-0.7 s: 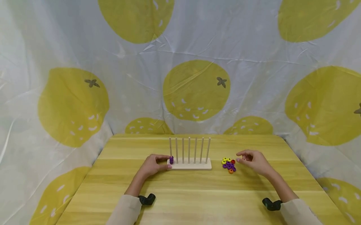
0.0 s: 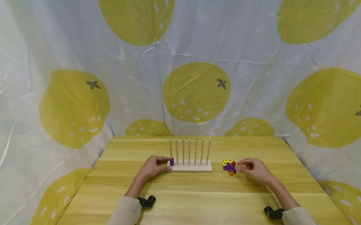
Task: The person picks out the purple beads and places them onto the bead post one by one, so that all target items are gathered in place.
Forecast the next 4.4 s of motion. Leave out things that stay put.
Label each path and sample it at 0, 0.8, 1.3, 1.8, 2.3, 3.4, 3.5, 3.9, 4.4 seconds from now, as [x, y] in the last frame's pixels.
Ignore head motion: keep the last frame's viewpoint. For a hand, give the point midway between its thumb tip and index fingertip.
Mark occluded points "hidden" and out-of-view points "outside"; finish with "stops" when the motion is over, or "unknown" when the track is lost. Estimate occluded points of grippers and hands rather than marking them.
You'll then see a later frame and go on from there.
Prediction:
purple bead: [235, 171] [235, 171] [234, 171] [234, 171] [235, 168] [227, 144] [225, 143] [217, 137] [205, 134]
right hand: [235, 168] [234, 171] [231, 172] [231, 172] [232, 170] [223, 146] [221, 145] [214, 140] [201, 136]

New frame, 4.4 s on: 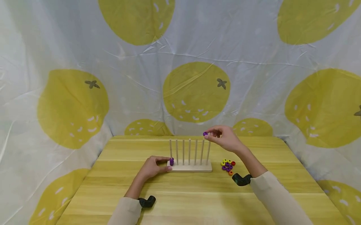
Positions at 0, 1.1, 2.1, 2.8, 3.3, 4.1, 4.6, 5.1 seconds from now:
purple bead: [205, 134] [177, 134] [170, 138] [171, 158] stops
right hand: [201, 136] [173, 137] [166, 141] [166, 140] [172, 137] [199, 134] [217, 141] [227, 152]

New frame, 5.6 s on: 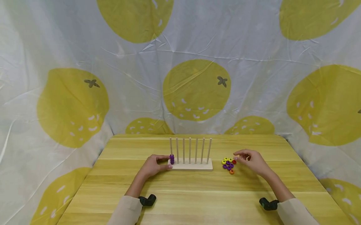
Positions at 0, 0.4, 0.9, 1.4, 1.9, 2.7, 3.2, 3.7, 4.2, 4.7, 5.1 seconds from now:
purple bead: [231, 166] [231, 166] [231, 166] [231, 165] [232, 165] [233, 157] [227, 146] [220, 139] [214, 134] [203, 132] [192, 132]
right hand: [231, 157] [232, 163] [230, 166] [229, 166] [229, 166] [230, 159] [224, 149] [217, 141] [210, 136] [200, 134] [188, 135]

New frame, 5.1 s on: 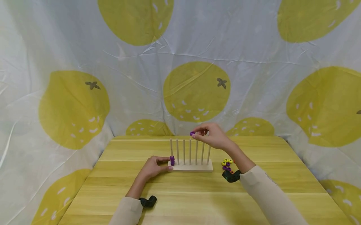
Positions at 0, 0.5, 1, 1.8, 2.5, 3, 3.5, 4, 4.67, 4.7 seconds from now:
purple bead: [192, 134] [182, 133] [175, 135] [171, 138] [172, 155] stops
right hand: [188, 136] [178, 136] [170, 137] [167, 141] [167, 141] [170, 138] [181, 136] [198, 136] [216, 143] [217, 143]

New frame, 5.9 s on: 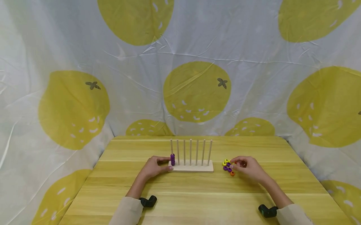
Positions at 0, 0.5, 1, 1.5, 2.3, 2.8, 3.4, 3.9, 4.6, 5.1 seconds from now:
purple bead: [230, 170] [230, 170] [229, 169] [230, 169] [229, 169] [231, 164] [229, 155] [221, 146] [213, 135] [204, 132]
right hand: [228, 166] [227, 171] [226, 172] [227, 170] [227, 171] [228, 166] [225, 157] [218, 149] [209, 138] [201, 134]

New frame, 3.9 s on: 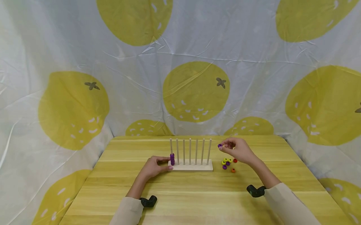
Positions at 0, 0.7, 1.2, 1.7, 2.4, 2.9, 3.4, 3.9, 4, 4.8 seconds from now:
purple bead: [220, 146] [212, 134] [203, 132] [193, 132] [177, 133] [172, 136] [171, 138] [172, 152] stops
right hand: [217, 148] [208, 137] [200, 134] [189, 134] [173, 136] [168, 139] [167, 141] [168, 140] [169, 139] [186, 138]

